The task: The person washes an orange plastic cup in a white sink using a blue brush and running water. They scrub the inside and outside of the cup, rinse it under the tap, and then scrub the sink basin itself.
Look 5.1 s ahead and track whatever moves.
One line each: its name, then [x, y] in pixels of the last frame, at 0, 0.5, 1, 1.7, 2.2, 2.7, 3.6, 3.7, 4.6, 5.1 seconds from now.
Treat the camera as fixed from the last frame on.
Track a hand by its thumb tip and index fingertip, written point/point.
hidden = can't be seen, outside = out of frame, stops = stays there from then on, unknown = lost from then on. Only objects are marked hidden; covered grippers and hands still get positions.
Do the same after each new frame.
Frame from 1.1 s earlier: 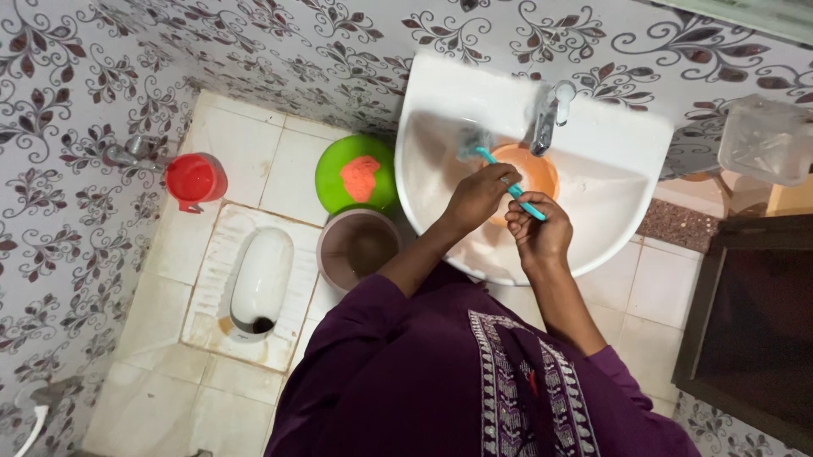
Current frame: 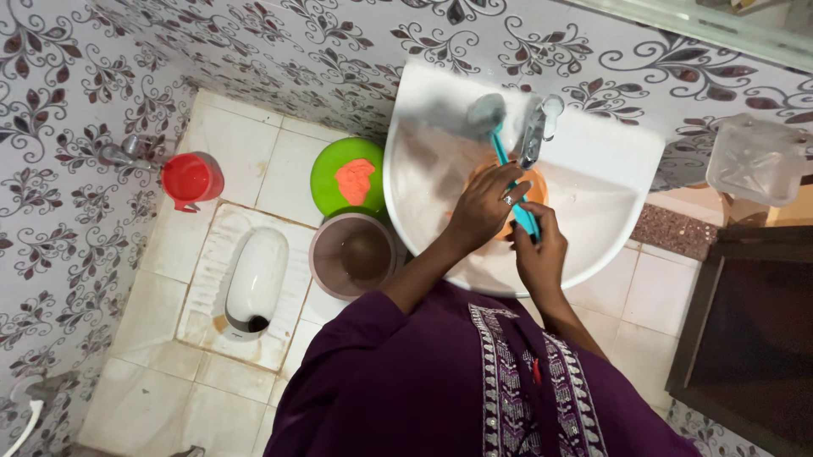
turquoise scrub brush: [508, 171] [505, 177] [498, 170] [498, 168] [489, 162] [465, 175] [436, 151] [426, 151] [487, 158] [443, 147]
left hand: [512, 198]/[523, 184] [515, 205]/[518, 192] [495, 181]/[504, 171] [501, 175]/[511, 166] [500, 178]/[508, 171] [487, 188]/[494, 183] [450, 159]/[448, 142] [432, 158]/[423, 142] [500, 164]/[504, 154] [459, 156]/[472, 145]
right hand: [520, 224]/[521, 207] [487, 220]/[490, 192] [477, 193]/[481, 178] [479, 176]/[483, 161] [473, 177]/[473, 155] [449, 200]/[449, 174] [412, 167]/[411, 145] [401, 172]/[401, 144] [457, 171]/[465, 148] [421, 171]/[426, 147]

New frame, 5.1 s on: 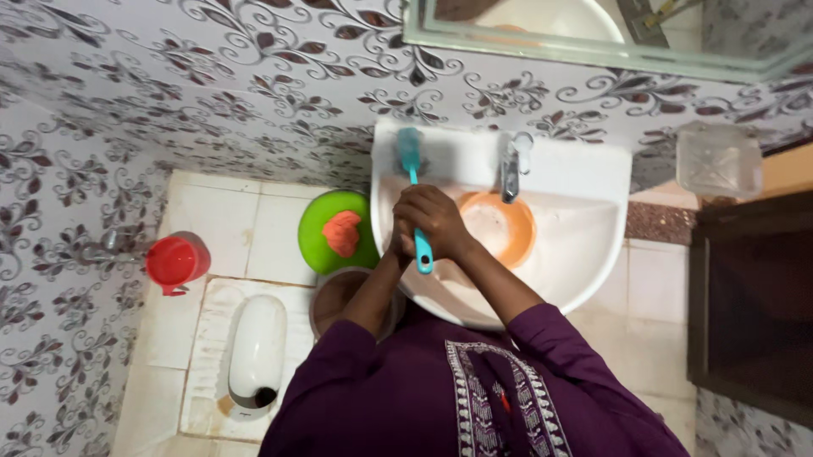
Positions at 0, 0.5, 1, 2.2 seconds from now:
turquoise scrub brush: [417, 201] [451, 198] [473, 209] [467, 223]
left hand: [433, 201]/[442, 186] [459, 200]/[468, 184] [476, 209]/[484, 192] [470, 227]/[485, 209]
right hand: [403, 234]/[402, 211] [429, 228]/[431, 206] [449, 236]/[452, 215] [442, 247]/[447, 225]

